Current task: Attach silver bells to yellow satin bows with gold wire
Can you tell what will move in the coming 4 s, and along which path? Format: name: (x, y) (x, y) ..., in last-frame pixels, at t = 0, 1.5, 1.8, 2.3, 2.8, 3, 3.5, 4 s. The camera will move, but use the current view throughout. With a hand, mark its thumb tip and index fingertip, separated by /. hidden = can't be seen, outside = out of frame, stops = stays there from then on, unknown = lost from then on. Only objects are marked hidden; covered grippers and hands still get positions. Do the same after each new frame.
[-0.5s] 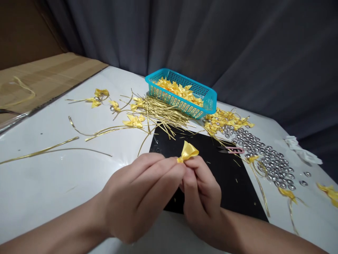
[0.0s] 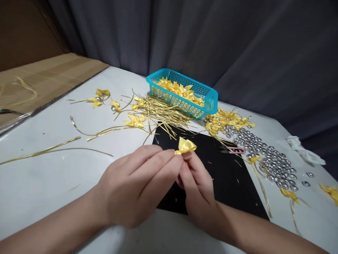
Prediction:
yellow satin bow with silver bell and gold cord: (185, 147) (189, 152) (189, 156) (184, 155) (188, 161) (185, 152) (182, 163) (179, 155)
left hand: (166, 171)/(182, 161) (172, 177)/(177, 184) (175, 177)/(178, 183) (171, 169)/(179, 168) (174, 176)/(183, 178) (167, 169)/(181, 161) (177, 176)/(186, 176) (169, 160)/(175, 160)
right hand: (182, 163)/(175, 172) (180, 171)/(175, 184) (179, 170)/(176, 186) (187, 151)/(181, 152) (191, 143)/(189, 159) (179, 147)/(176, 154) (182, 148)/(181, 158) (176, 141)/(175, 146)

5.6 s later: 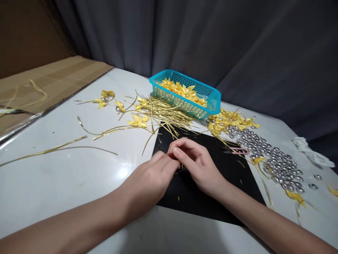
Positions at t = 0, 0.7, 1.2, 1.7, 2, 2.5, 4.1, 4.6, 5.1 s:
yellow satin bow with silver bell and gold cord: hidden (173, 148) (173, 153) (177, 150) (173, 148) hidden (176, 151) (180, 152) (174, 146)
left hand: (171, 167)/(177, 170) (166, 145)/(168, 146) (167, 150)/(172, 152) (170, 156)/(177, 157) (167, 152)/(172, 151) (169, 156)/(175, 155) (167, 158)/(172, 156) (169, 157)/(176, 156) (169, 148)/(170, 144)
right hand: (172, 148)/(172, 154) (171, 153)/(171, 148) (172, 146)/(169, 145) (180, 141)/(177, 143) (174, 143)/(172, 147) (174, 147)/(173, 150) unknown

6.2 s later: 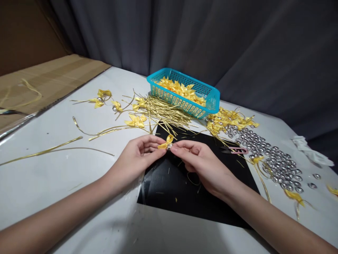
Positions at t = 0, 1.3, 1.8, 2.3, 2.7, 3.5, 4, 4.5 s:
yellow satin bow with silver bell and gold cord: (167, 143) (167, 147) (165, 147) (171, 153) (172, 152) (171, 153) (170, 149) (170, 151)
left hand: (170, 149)/(166, 145) (169, 146)/(170, 147) (163, 146)/(165, 149) (168, 153)/(168, 157) (169, 149)/(168, 150) (169, 150)/(162, 149) (168, 151)/(164, 142) (169, 155)/(164, 143)

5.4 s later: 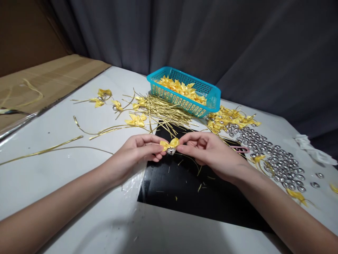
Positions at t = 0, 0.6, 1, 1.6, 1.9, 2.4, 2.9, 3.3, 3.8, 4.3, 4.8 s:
yellow satin bow with silver bell and gold cord: (170, 145) (172, 155) (164, 139) (172, 150) (171, 153) (166, 150) (170, 160) (166, 154) (169, 148) stops
left hand: (168, 147)/(170, 146) (170, 156)/(170, 154) (164, 140)/(156, 144) (172, 147)/(166, 149) (175, 152)/(170, 150) (169, 144)/(163, 145) (172, 150)/(166, 154) (166, 145)/(161, 149) (168, 148)/(166, 142) (168, 145)/(166, 144) (171, 151)/(168, 147)
right hand: (173, 150)/(175, 148) (268, 85)/(274, 97) (203, 117)/(212, 122) (167, 155)/(165, 152) (169, 157)/(165, 156) (168, 147)/(162, 136) (189, 128)/(190, 135) (186, 137)/(211, 144) (162, 158)/(171, 162) (168, 147)/(169, 149) (169, 146)/(170, 149)

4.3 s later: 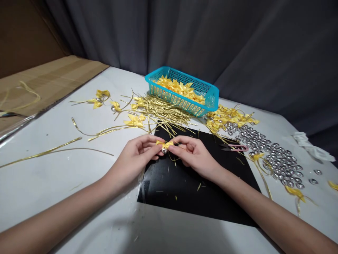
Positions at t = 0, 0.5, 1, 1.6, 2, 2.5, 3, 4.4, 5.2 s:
yellow satin bow with silver bell and gold cord: (165, 146) (166, 148) (167, 148) (169, 150) (167, 150) (165, 151) (169, 156) (185, 152) (188, 187)
left hand: (166, 145)/(165, 144) (169, 151)/(167, 147) (167, 150)/(164, 148) (168, 155)/(167, 154) (169, 150)/(167, 154) (170, 155)/(166, 158) (169, 156)/(167, 162) (183, 147)/(170, 154) (183, 166)/(181, 160)
right hand: (166, 147)/(168, 149) (167, 146)/(169, 149) (163, 155)/(169, 153) (167, 156)/(172, 160) (168, 150)/(170, 155) (166, 152)/(168, 156) (202, 122)/(203, 135) (280, 79)/(249, 99) (188, 109)/(190, 109)

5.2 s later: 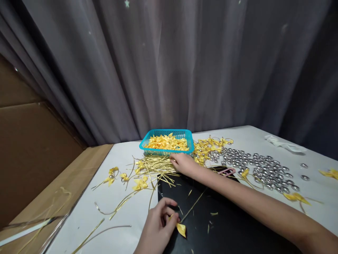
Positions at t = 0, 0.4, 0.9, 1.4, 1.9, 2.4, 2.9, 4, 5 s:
yellow satin bow with silver bell and gold cord: (181, 229) (182, 230) (181, 229) (184, 230) (185, 230) (189, 223) stops
gold wire twist tie: hidden hidden hidden hidden hidden (196, 176) (223, 191) (210, 199) (219, 213)
left hand: (180, 214)/(179, 208) (180, 213)/(182, 215) (180, 218)/(184, 216) (181, 218)/(184, 218) (181, 218)/(184, 216) (201, 179)/(197, 172) (226, 203)/(221, 192) (198, 192)/(207, 186) (213, 197)/(200, 217)
right hand: (172, 163)/(174, 160) (172, 165)/(173, 161) (179, 164)/(180, 160) (182, 162)/(185, 158) (179, 162)/(182, 159) (205, 180)/(199, 178) (226, 184)/(218, 185) (223, 195)/(220, 196) (226, 203)/(224, 207)

